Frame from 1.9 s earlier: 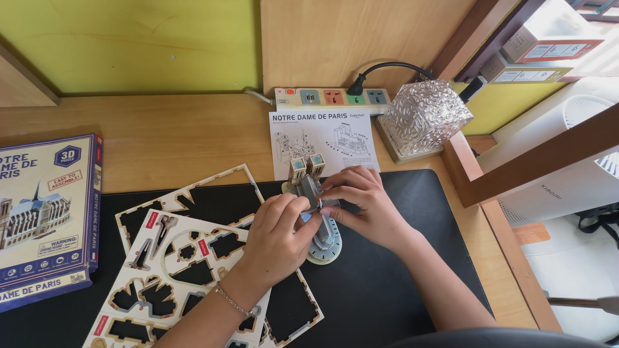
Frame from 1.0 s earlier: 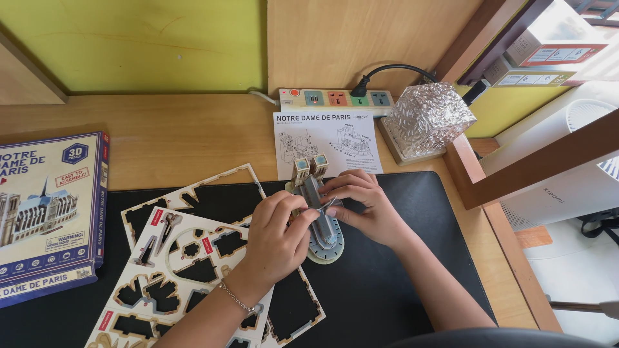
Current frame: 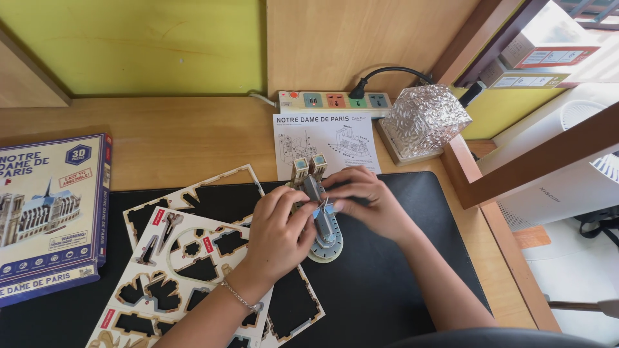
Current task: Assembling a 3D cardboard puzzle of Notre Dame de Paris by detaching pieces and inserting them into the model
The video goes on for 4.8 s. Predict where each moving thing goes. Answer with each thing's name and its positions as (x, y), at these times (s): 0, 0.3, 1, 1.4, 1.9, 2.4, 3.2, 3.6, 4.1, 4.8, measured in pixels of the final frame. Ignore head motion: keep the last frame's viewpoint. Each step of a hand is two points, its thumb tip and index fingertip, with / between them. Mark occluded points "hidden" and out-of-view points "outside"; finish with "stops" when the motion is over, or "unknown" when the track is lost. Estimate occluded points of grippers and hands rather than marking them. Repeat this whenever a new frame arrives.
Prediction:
Notre Dame cardboard cathedral model: (316, 210) (318, 210) (318, 213) (336, 212) (328, 206) stops
left hand: (309, 212)/(315, 204) (306, 212)/(318, 204) (323, 249)/(316, 183) (306, 258)/(305, 176) (297, 208)/(307, 183) (305, 207)/(318, 194) (302, 207)/(318, 194) (303, 206)/(318, 194) (302, 207)/(318, 195) (301, 204)/(313, 194)
right hand: (329, 205)/(323, 196) (353, 176)/(340, 171) (346, 195)/(338, 162) (379, 199)/(369, 179) (373, 184)/(365, 179) (332, 196)/(341, 195) (328, 196)/(342, 194) (326, 195)/(341, 195) (326, 195)/(342, 195) (340, 188)/(340, 185)

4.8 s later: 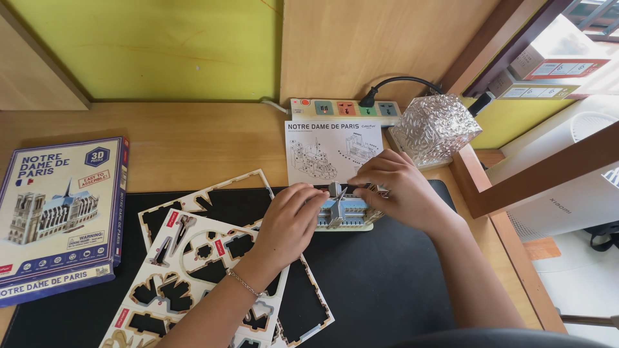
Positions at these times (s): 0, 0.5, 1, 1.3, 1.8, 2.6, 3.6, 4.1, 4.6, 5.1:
left hand: (316, 206)/(328, 196) (315, 209)/(326, 198) (313, 211)/(325, 197) (312, 210)/(326, 197) (312, 210)/(325, 197) (311, 211)/(325, 198) (313, 210)/(325, 197) (314, 210)/(327, 195) (319, 213)/(341, 196) (323, 216)/(340, 200)
right hand: (355, 191)/(356, 188) (336, 205)/(343, 195) (341, 198)/(347, 195) (340, 196)/(346, 195) (338, 199)/(347, 195) (343, 200)/(344, 187) (342, 196)/(346, 193) (347, 191)/(345, 189) (342, 187)/(343, 187) (341, 188)/(345, 189)

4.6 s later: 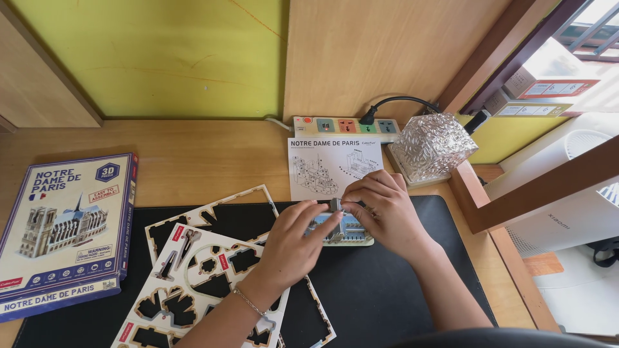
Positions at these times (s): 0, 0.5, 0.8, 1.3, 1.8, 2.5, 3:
Notre Dame cardboard cathedral model: (339, 225) (341, 225) (341, 226) (340, 225) (340, 223) (355, 242) (351, 253)
left hand: (320, 229)/(342, 212) (325, 231)/(341, 216) (326, 229)/(342, 217) (319, 229)/(339, 215) (289, 225)/(303, 196) (311, 246)/(329, 229) (323, 272)/(339, 280)
right hand: (343, 203)/(344, 203) (342, 204)/(345, 205) (342, 205)/(345, 206) (343, 206)/(345, 206) (415, 219)/(412, 221) (384, 242)/(393, 242) (378, 253)/(363, 234)

